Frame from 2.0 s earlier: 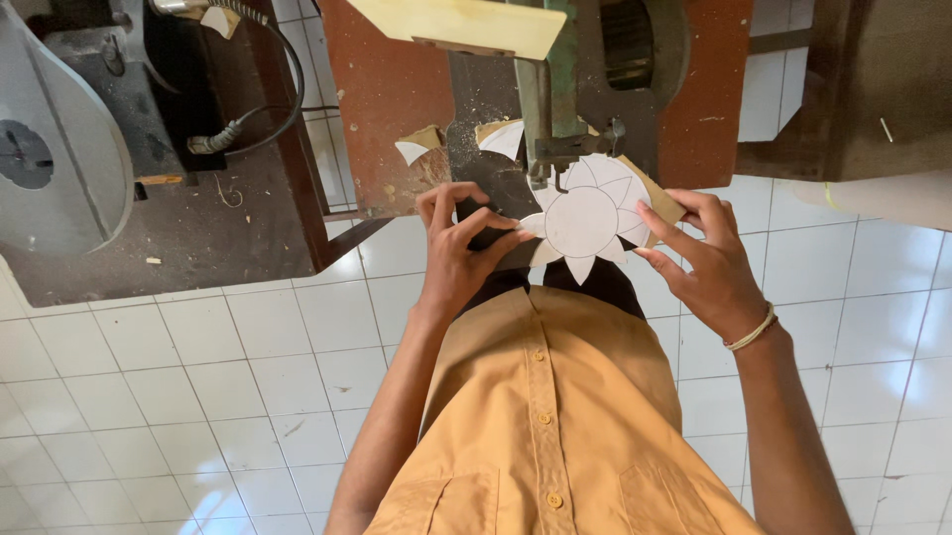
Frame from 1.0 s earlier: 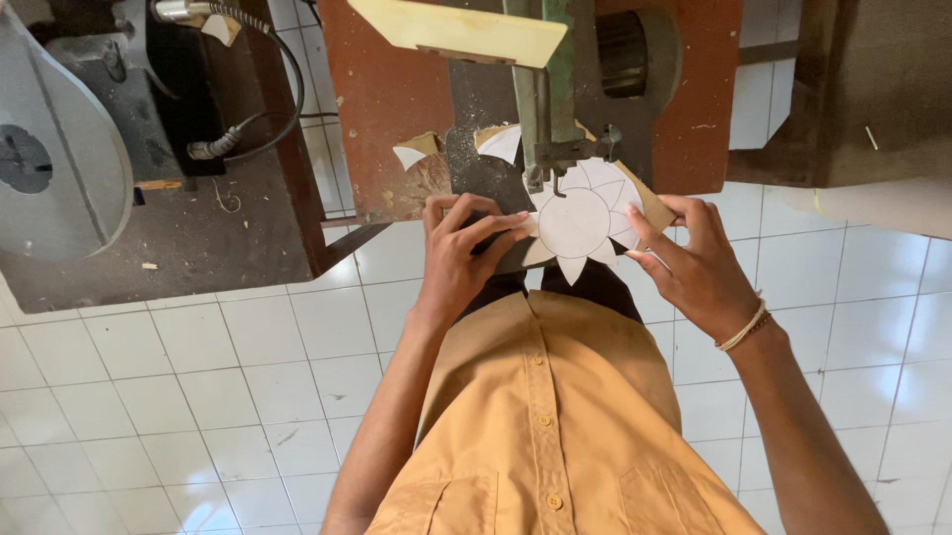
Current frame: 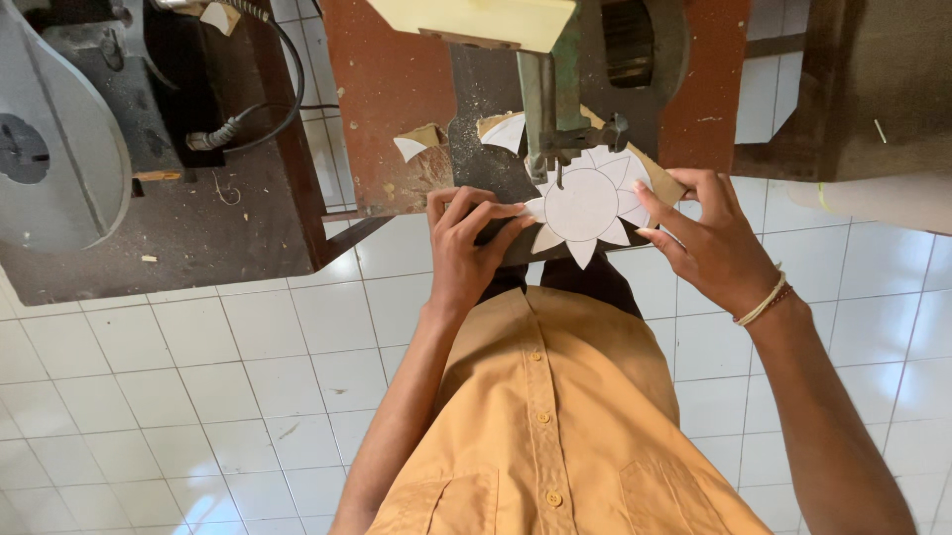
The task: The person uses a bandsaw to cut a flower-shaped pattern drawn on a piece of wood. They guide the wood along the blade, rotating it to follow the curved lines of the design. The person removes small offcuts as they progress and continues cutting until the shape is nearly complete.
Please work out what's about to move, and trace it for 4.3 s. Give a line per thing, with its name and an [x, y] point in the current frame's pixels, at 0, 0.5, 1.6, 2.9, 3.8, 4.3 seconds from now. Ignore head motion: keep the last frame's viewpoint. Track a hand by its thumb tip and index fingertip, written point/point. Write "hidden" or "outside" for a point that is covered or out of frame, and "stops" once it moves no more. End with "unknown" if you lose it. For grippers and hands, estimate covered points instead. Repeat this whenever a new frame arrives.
left hand: [531, 217]/[523, 202] [530, 212]/[524, 197] [521, 205]/[516, 188] stops
right hand: [651, 228]/[637, 189] [651, 227]/[638, 189] [634, 249]/[629, 206] [625, 251]/[626, 212] [632, 243]/[627, 201] [630, 241]/[626, 200]

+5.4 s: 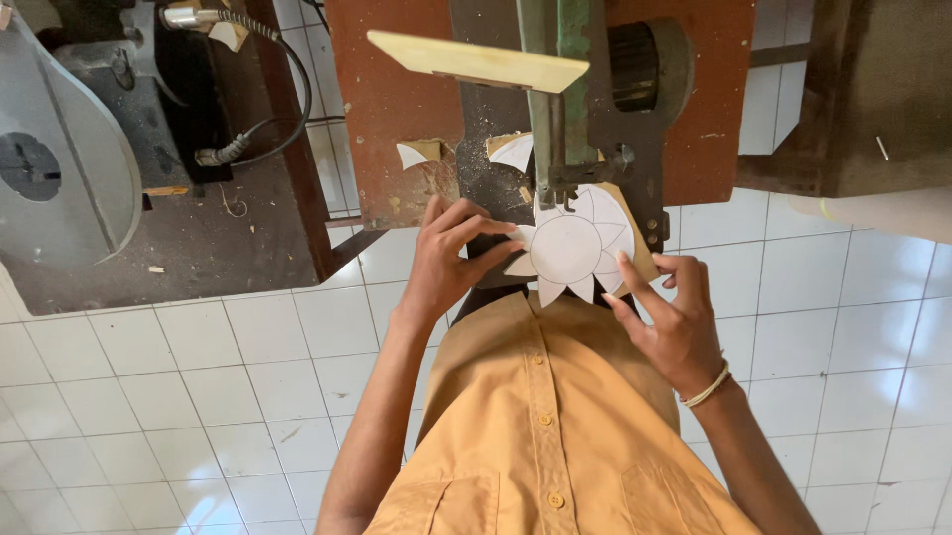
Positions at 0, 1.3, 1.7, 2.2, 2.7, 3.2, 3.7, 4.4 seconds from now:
wood piece with white flower pattern: [580, 245] [618, 282] [509, 292] [439, 214] [460, 314] [508, 279] [516, 287] [542, 278]
triangular wood offcut with white paper: [512, 152] [512, 152] [512, 152] [496, 113] hidden hidden hidden hidden
left hand: [522, 245]/[518, 223] [449, 246]/[447, 234] [440, 270]/[460, 278] [419, 217]/[421, 222] [440, 312]/[434, 317] [480, 283]/[459, 246] [474, 288]/[449, 256] [501, 284]/[485, 269]
right hand: [611, 293]/[620, 256] [663, 318]/[650, 311] [557, 321]/[557, 319] [601, 303]/[575, 303] [598, 322]/[587, 305] [576, 293]/[591, 254] [599, 308]/[612, 261] [558, 326]/[602, 243]

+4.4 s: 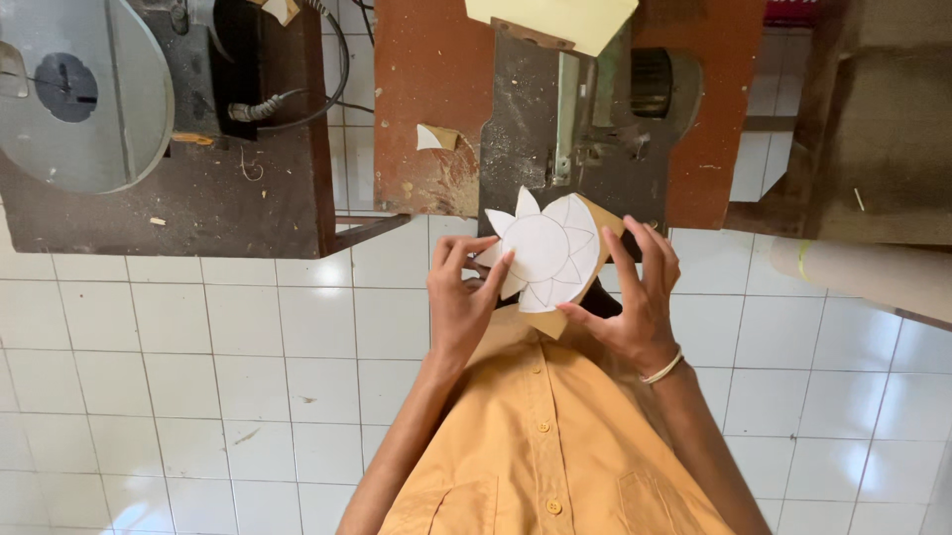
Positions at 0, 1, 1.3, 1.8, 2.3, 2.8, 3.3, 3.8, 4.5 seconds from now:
wood piece with white flower pattern: [546, 256] [526, 236] [523, 231] [520, 228] [519, 225] [519, 223] [519, 222] [520, 221] [524, 229]
left hand: [507, 256]/[492, 241] [491, 225]/[472, 201] [488, 216]/[465, 180] [482, 215]/[461, 179] [482, 212]/[460, 175] [480, 209]/[460, 170] [482, 206]/[461, 169] [486, 205]/[461, 167] [490, 216]/[465, 183]
right hand: [555, 304]/[605, 229] [564, 268]/[572, 227] [562, 263]/[571, 225] [566, 256]/[566, 226] [569, 251]/[566, 224] [567, 251]/[566, 224] [567, 248]/[568, 221] [571, 245]/[569, 219] [579, 247]/[574, 223]

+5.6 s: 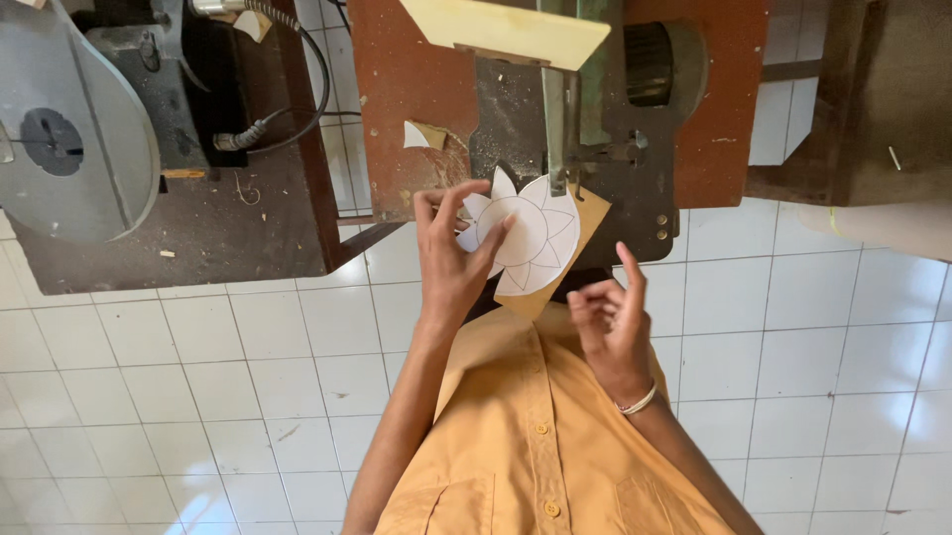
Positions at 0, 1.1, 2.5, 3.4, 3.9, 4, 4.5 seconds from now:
wood piece with white flower pattern: [528, 238] [537, 241] [538, 234] [540, 231] [540, 227] stops
right hand: [575, 297]/[625, 243] [560, 287]/[609, 222] [570, 279]/[610, 218] [578, 274]/[608, 223] [580, 270]/[608, 224] [581, 268]/[609, 223] [583, 262]/[606, 221]

